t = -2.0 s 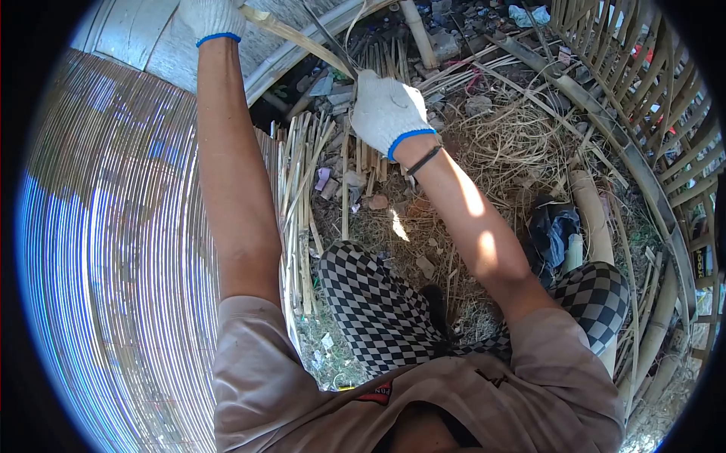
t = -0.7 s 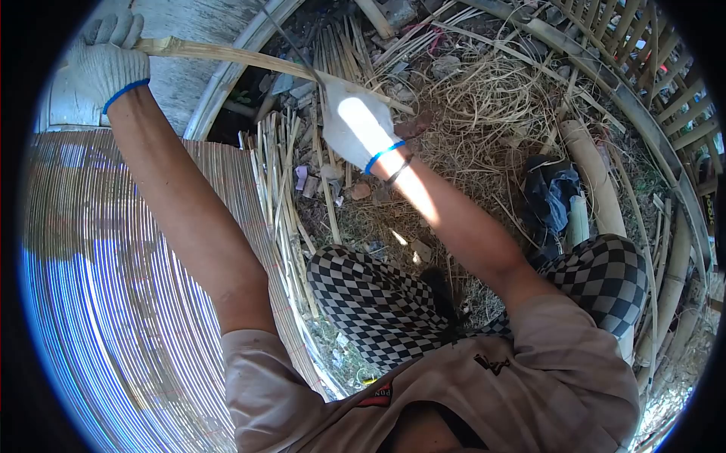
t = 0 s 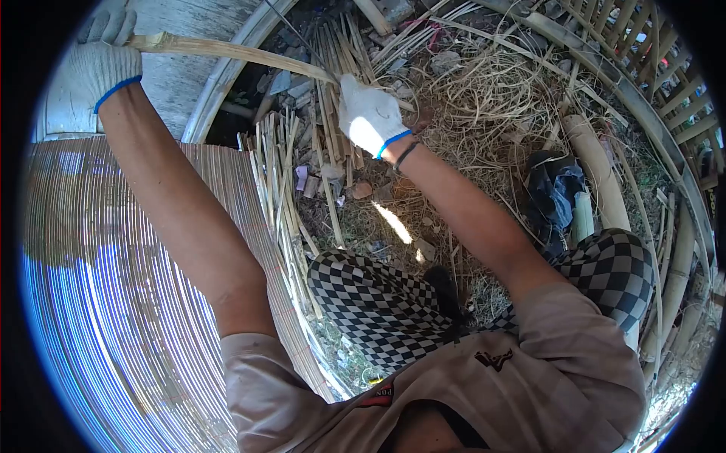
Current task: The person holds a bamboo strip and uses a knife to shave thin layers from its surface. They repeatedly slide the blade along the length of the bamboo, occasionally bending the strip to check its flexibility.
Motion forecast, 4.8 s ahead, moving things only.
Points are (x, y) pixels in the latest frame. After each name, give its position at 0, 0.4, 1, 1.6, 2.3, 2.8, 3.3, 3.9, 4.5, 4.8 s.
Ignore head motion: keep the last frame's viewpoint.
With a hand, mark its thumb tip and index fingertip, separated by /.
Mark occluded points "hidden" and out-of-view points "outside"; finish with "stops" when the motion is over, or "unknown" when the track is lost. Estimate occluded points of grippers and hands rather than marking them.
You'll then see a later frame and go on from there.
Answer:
long pale bamboo strip: (210, 48) (200, 63) (202, 60) (196, 64) (202, 65) (218, 46) (221, 44) (179, 61) (192, 55) (196, 55)
large knife with silver handle: (318, 59) (356, 80) (345, 79) (327, 81) (331, 82) (371, 89) (378, 89) (371, 83) (223, 13) (213, 25)
right hand: (351, 108)/(356, 94) (372, 119)/(376, 105) (363, 113)/(364, 100) (353, 111)/(356, 101) (369, 115)/(373, 109) (396, 119)/(399, 117) (394, 114)/(399, 114) (378, 101)/(386, 103) (217, 24)/(244, 15) (216, 32)/(243, 23)

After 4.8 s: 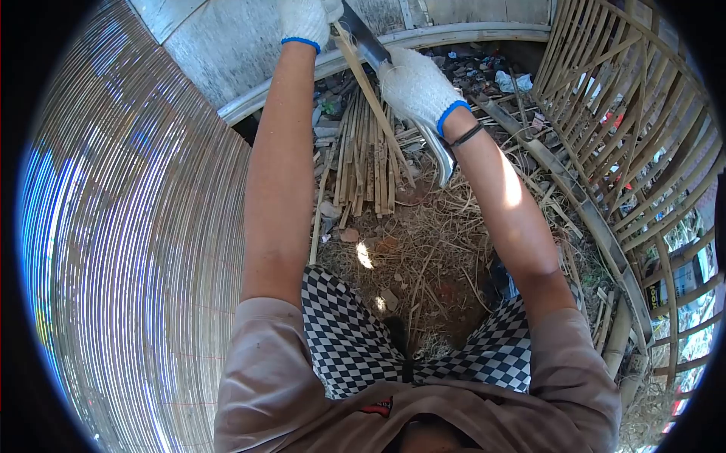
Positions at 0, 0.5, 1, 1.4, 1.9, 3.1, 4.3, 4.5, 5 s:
long pale bamboo strip: (354, 65) (331, 64) (338, 66) (375, 70) (363, 58) (341, 56) (356, 60) (353, 60) (333, 72)
large knife with silver handle: (380, 58) (367, 78) (359, 77) (381, 77) (388, 89) (378, 107) (378, 106) (396, 140) (393, 149)
left hand: outside outside outside outside outside outside outside outside outside/(275, 12)
right hand: (384, 66)/(392, 70) (380, 107)/(385, 104) (368, 105)/(371, 101) (384, 104)/(392, 104) (387, 108)/(397, 107) (381, 144)/(388, 138) (387, 144)/(394, 142) (397, 165)/(402, 160) (395, 172)/(399, 172)

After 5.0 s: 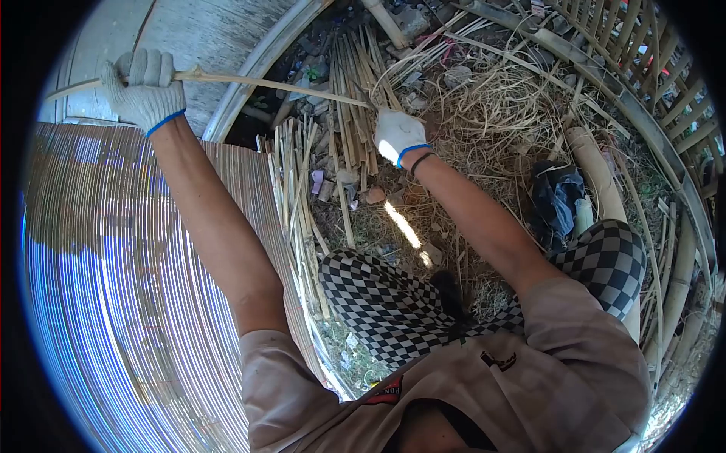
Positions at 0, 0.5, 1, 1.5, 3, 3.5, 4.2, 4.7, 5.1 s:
long pale bamboo strip: (227, 78) (232, 85) (233, 89) (233, 85) (232, 85) (235, 84) (238, 69) (245, 53) (245, 55)
large knife with silver handle: (368, 101) (390, 111) (389, 112) (392, 115) (409, 123) (421, 131) (422, 128) (400, 109) (422, 126)
left hand: (109, 63)/(128, 86) (107, 76)/(124, 100) (105, 82)/(123, 105) (104, 77)/(121, 102) (107, 69)/(121, 96) (113, 65)/(125, 93) (127, 45)/(138, 58) (143, 27)/(153, 16) (139, 37)/(157, 15)
right hand: (380, 125)/(385, 122) (400, 134)/(405, 130) (402, 137)/(405, 131) (404, 140)/(408, 134) (412, 143)/(416, 140) (419, 150)/(423, 144) (428, 149)/(434, 150) (413, 135)/(419, 134) (428, 151)/(432, 151)

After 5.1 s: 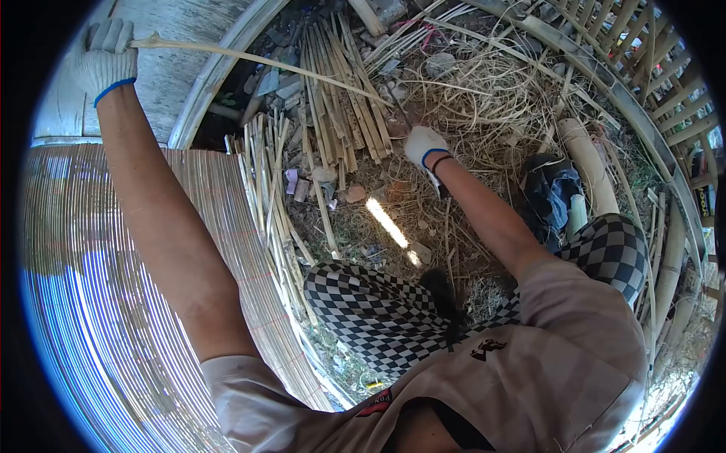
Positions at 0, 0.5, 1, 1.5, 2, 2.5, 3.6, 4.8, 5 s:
long pale bamboo strip: (206, 48) (210, 45) (215, 25) outside (182, 35) (221, 27) (219, 38) (189, 57) (177, 68)
large knife with silver handle: (405, 118) (420, 131) (424, 133) (388, 87) outside outside outside (257, 58) (352, 84)
right hand: (412, 145)/(416, 144) (422, 156)/(424, 154) (425, 158)/(430, 160) (397, 108)/(399, 99) outside/(259, 4) (247, 8)/(274, 20) (230, 24)/(253, 10) (290, 102)/(300, 87) (350, 113)/(357, 103)

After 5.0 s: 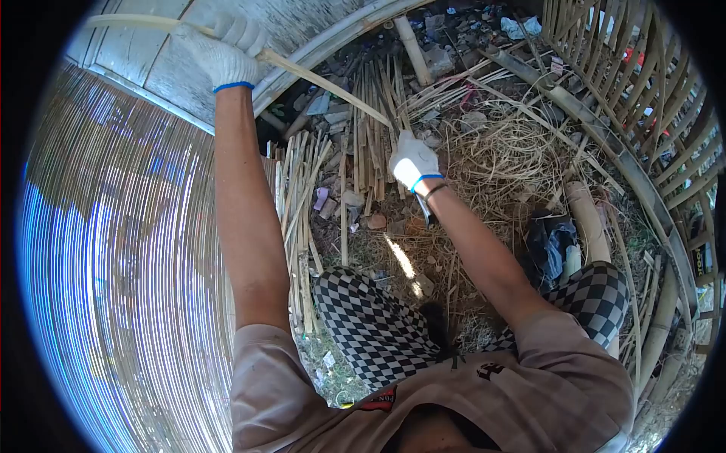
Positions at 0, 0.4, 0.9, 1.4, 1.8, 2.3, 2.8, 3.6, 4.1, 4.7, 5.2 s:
long pale bamboo strip: (284, 63) (300, 58) (291, 64) (287, 65) (286, 69) (289, 66) (288, 70) (284, 85) (290, 74) (289, 75) (317, 51)
large knife with silver handle: (400, 122) (352, 94) (362, 102) (383, 112) (417, 137) (428, 152) (411, 137) (415, 141) (439, 162) (424, 155) (410, 130)
left hand: (170, 36)/(218, 43) (175, 26)/(224, 35) (172, 33)/(221, 39) (167, 38)/(213, 42) (166, 40)/(213, 40) (168, 39)/(215, 36) (195, 25)/(212, 43) (170, 50)/(198, 68) (177, 37)/(203, 50) (168, 38)/(220, 29) outside
right hand: (394, 145)/(401, 138) (359, 129)/(372, 122) (368, 132)/(379, 126) (387, 142)/(394, 137) (414, 163)/(422, 152) (426, 170)/(431, 168) (416, 161)/(422, 157) (417, 168)/(423, 161) (436, 179)/(441, 179) (419, 171)/(422, 168) (412, 152)/(419, 147)

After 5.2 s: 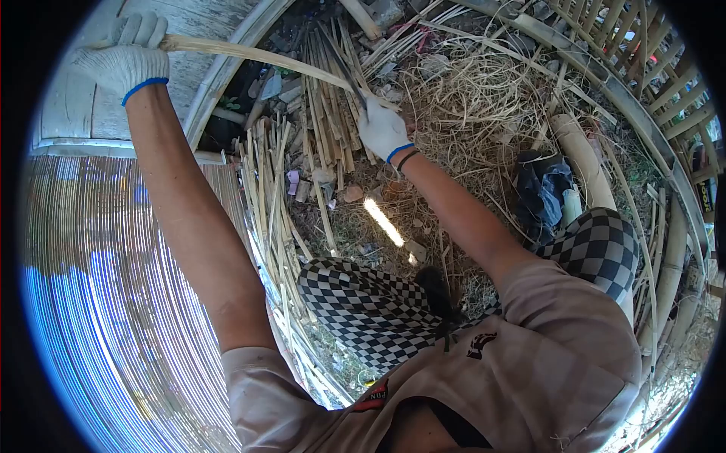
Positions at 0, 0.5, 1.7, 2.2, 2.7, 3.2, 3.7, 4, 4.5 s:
long pale bamboo strip: (218, 46) (216, 64) (211, 70) (206, 63) (171, 87) (149, 90) (185, 53) (182, 61) (189, 60)
large knife with silver handle: (357, 93) (364, 97) (411, 122) (411, 122) (384, 111) (231, 60) (198, 45) (196, 56) (186, 48)
right hand: (365, 116)/(372, 108) (373, 123)/(379, 112) (406, 145)/(410, 143) (407, 146)/(410, 143) (379, 129)/(381, 130) (252, 86)/(260, 96) (210, 66)/(228, 76) (209, 72)/(226, 73) (197, 66)/(219, 67)

